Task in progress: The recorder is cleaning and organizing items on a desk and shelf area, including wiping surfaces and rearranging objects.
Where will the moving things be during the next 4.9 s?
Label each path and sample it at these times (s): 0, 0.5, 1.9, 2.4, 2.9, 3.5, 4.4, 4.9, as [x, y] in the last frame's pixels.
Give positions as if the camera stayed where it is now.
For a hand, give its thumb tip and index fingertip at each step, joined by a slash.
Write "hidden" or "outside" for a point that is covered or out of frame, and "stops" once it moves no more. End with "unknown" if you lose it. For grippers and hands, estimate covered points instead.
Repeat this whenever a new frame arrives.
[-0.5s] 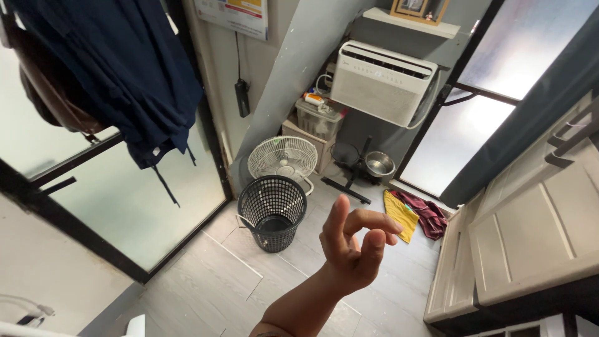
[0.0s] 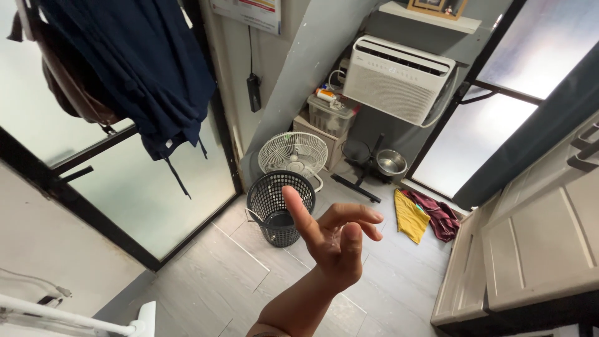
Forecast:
left hand: [349, 231]/[287, 190] [422, 234]/[410, 214] outside outside outside outside outside outside

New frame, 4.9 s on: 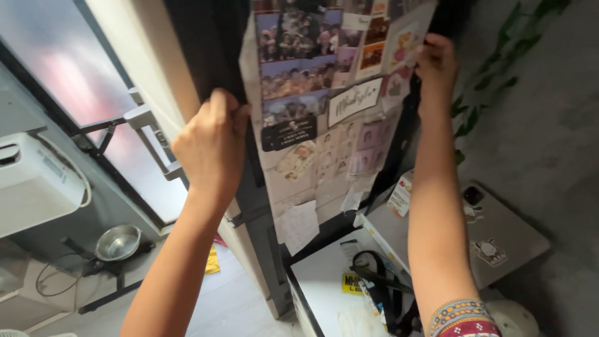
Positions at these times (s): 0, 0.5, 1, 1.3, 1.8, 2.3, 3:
left hand: [243, 105]/[227, 106] [246, 105]/[236, 110] [225, 253]/[226, 252] outside/[234, 335] outside outside [245, 325]/[243, 318]
right hand: [423, 49]/[428, 41] [423, 54]/[428, 49] [394, 243]/[397, 236] outside/[351, 322] [362, 324]/[362, 322] [361, 314]/[362, 312] [332, 222]/[329, 218]

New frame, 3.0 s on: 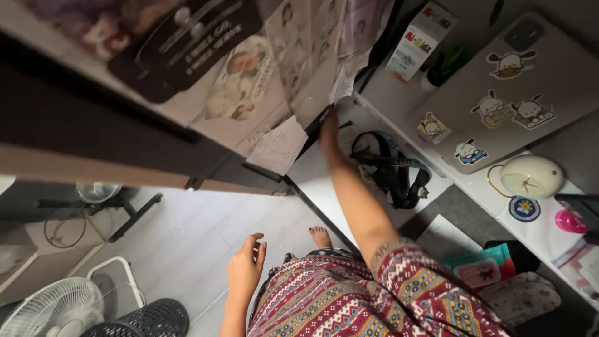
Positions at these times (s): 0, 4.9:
left hand: [264, 246]/[260, 239] outside

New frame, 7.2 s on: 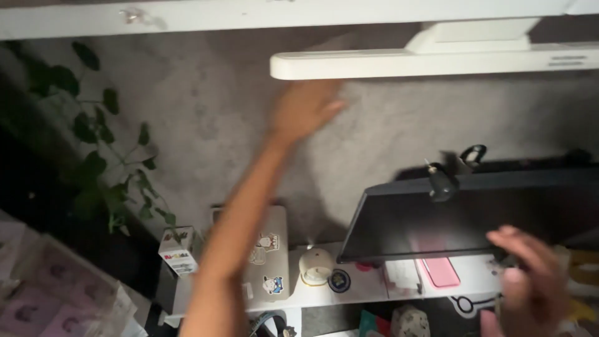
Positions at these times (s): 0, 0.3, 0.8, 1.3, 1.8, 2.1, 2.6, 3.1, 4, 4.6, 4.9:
white wet wipe: hidden hidden hidden [211, 201] [219, 331] outside outside outside outside outside outside
grey tablet with cartoon stickers: [258, 253] [258, 253] [258, 253] [258, 253] [269, 243] [278, 254] outside outside outside outside outside
left hand: [343, 102]/[329, 80] [219, 102]/[187, 81] [274, 148]/[267, 128] [189, 202]/[190, 188] [187, 332]/[203, 299] outside outside outside outside outside outside

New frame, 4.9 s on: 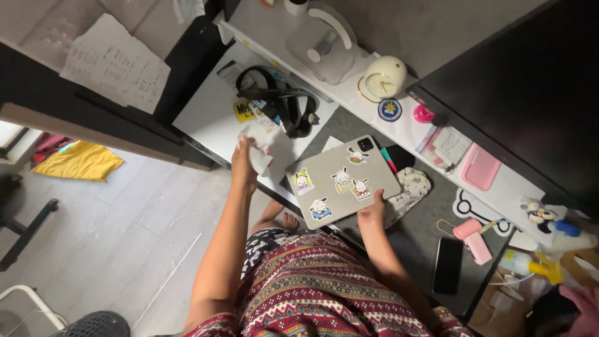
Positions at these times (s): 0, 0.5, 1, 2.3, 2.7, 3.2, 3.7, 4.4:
white wet wipe: [259, 150] [232, 25] outside hidden hidden hidden hidden hidden
grey tablet with cartoon stickers: [343, 181] [337, 153] [339, 98] stops
clear plastic tablet stand: [321, 44] [321, 44] [321, 44] [404, 150] [410, 154] [416, 152] [416, 152] [416, 147]
left hand: [245, 137]/[255, 136] [237, 33]/[230, 22] [272, 6]/outside [294, 27]/[287, 4] [339, 39]/[341, 18] [366, 75]/[373, 54] [310, 35]/[302, 12] [338, 51]/[327, 23]
right hand: [382, 187]/[372, 178] [372, 172]/[382, 168] [342, 42]/[371, 22] [437, 155]/[431, 149] [444, 161]/[438, 154] [448, 161]/[443, 155] [445, 160]/[440, 154] [444, 156]/[440, 150]

